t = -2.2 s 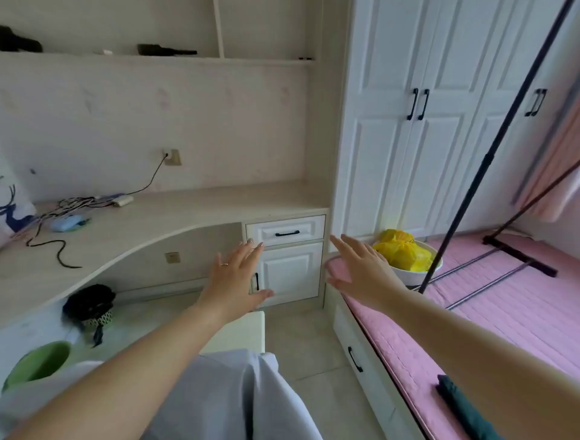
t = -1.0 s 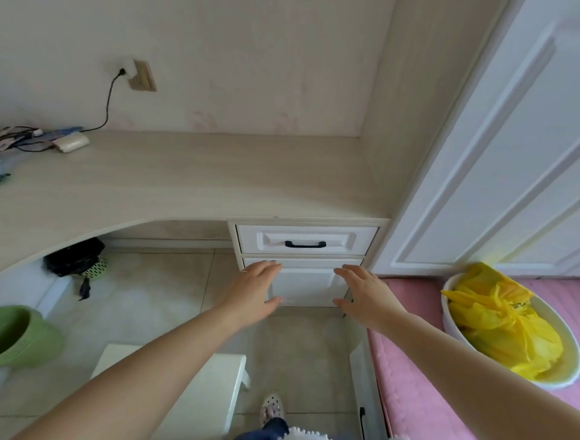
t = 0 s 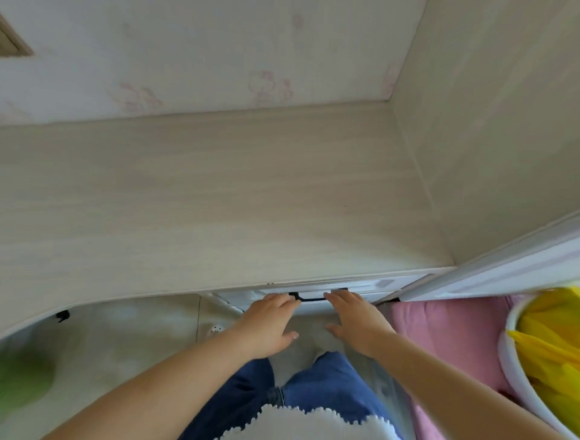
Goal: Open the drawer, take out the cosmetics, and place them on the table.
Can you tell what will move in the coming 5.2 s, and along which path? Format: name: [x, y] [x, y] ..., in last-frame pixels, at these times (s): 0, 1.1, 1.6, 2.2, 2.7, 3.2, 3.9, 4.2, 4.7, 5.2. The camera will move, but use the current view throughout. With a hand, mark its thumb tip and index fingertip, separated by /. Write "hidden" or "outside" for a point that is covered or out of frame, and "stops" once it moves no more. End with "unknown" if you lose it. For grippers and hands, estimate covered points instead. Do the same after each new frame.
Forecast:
white drawer with black handle: [313, 293] [308, 298] [309, 337] [299, 370] [288, 399] [272, 406] [258, 427] [256, 437] [266, 419] [266, 419]
pink lip gloss tube: hidden hidden outside outside outside outside outside outside outside [254, 416]
round white powder compact: hidden hidden outside outside outside outside outside outside outside [303, 421]
left hand: [300, 328]/[301, 292] [303, 341]/[316, 311] [304, 405]/[321, 371] outside/[325, 417] outside outside/[270, 398] outside outside [280, 374]/[285, 353] [285, 365]/[289, 357]
right hand: [327, 322]/[323, 287] [327, 318]/[323, 308] [338, 383]/[329, 365] [343, 426]/[335, 407] outside/[341, 439] [321, 430]/[310, 405] outside/[316, 433] outside/[317, 439] [325, 383]/[331, 359] [332, 384]/[347, 384]

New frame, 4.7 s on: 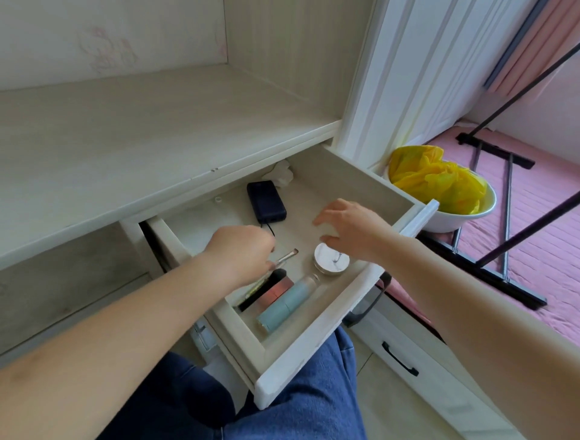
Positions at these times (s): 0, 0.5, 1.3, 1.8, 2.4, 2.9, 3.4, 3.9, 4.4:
pink lip gloss tube: [275, 291] [283, 270] [272, 219] outside outside outside outside outside outside
round white powder compact: [332, 259] [327, 246] [302, 211] [135, 70] outside outside outside outside outside
left hand: [278, 260]/[269, 248] [275, 272]/[273, 271] [273, 241]/[266, 241] [92, 126]/[88, 115] outside outside outside outside outside
right hand: [319, 236]/[311, 218] [324, 263]/[335, 257] [305, 234]/[307, 210] [181, 135]/[176, 67] outside outside outside outside [45, 108]/[16, 78]

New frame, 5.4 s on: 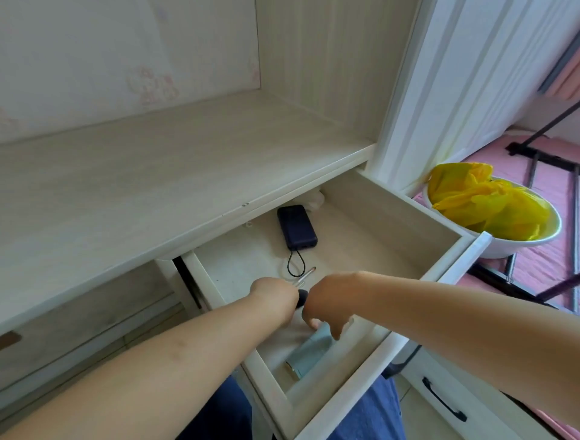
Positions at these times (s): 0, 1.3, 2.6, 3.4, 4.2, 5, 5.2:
black makeup brush: [299, 298] [44, 128] outside outside stops
light blue cosmetic bottle: [314, 347] [126, 127] outside outside stops
thin pale pink makeup brush: [304, 277] [304, 277] [304, 277] [304, 277] [304, 277] [304, 277] [274, 312]
left hand: [280, 307]/[284, 305] [51, 140]/[41, 142] outside outside [276, 267]/[275, 260] [283, 289]/[275, 288] [272, 293]/[272, 293]
right hand: [329, 335]/[306, 321] [120, 155]/[110, 129] outside [38, 147]/[29, 124] [297, 274]/[287, 269] [294, 289]/[289, 290] [297, 286]/[293, 284]

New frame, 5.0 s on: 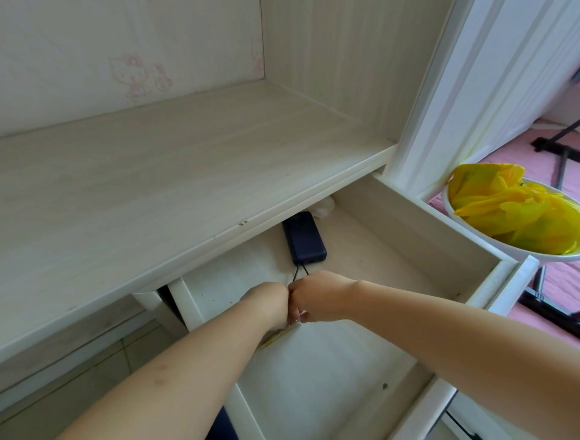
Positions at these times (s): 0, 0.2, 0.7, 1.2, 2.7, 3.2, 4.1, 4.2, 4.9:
thin pale pink makeup brush: [275, 335] [276, 333] [283, 301] [293, 255] outside outside outside stops
thin yellow patterned makeup pencil: [281, 335] [285, 333] [326, 319] [333, 219] [22, 169] [27, 175] stops
left hand: [287, 313]/[278, 311] [274, 318]/[275, 317] [276, 318]/[277, 321] [283, 277]/[282, 274] outside/[2, 195] outside/[4, 186] [7, 197]/[12, 183] [57, 201]/[62, 185] [406, 400]/[402, 345]
right hand: [299, 315]/[294, 314] [303, 311]/[298, 306] [345, 292]/[327, 287] [332, 257]/[326, 254] [26, 189]/[24, 195] [22, 188]/[34, 182] [58, 178]/[61, 161] [104, 182]/[101, 160] [406, 359]/[385, 316]

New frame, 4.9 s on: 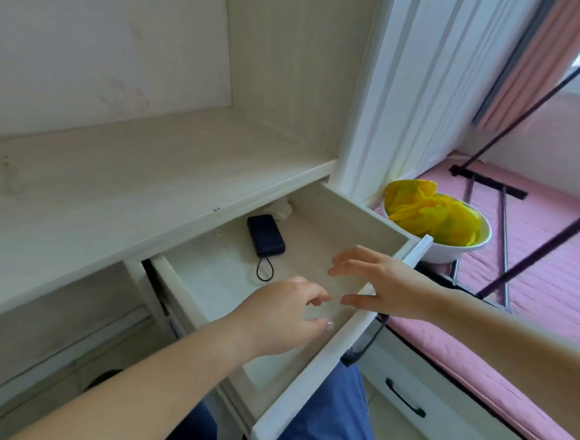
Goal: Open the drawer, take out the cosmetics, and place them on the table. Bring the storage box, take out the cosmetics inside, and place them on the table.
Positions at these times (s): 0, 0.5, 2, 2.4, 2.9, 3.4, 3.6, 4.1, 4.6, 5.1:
white drawer with black handle: [304, 286] [305, 302] [277, 263] [262, 252] [250, 240] stops
left hand: [336, 315]/[337, 287] [360, 354]/[375, 315] [273, 262]/[251, 193] [252, 246]/[233, 179] [231, 232]/[223, 178] [216, 223]/[222, 179] [216, 223]/[222, 180] [232, 172]/[220, 160] [132, 50]/[131, 31] outside
right hand: [341, 301]/[327, 273] [370, 320]/[359, 305] [288, 251]/[265, 200] [269, 236]/[244, 185] [254, 220]/[236, 177] [257, 227]/[243, 188] [256, 227]/[243, 187] [228, 170]/[226, 150] [180, 54]/[178, 35] outside

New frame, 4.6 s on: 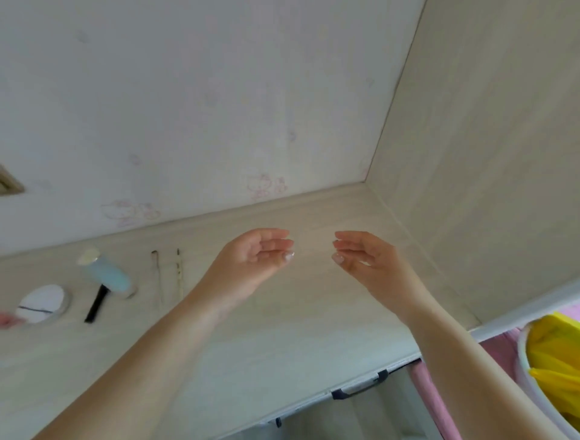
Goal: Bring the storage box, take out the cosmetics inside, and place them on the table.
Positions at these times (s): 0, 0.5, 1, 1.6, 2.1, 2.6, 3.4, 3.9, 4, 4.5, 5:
left hand: [286, 258]/[290, 238] [212, 301]/[198, 265] unknown
right hand: [331, 256]/[334, 235] [281, 269]/[275, 231] outside unknown

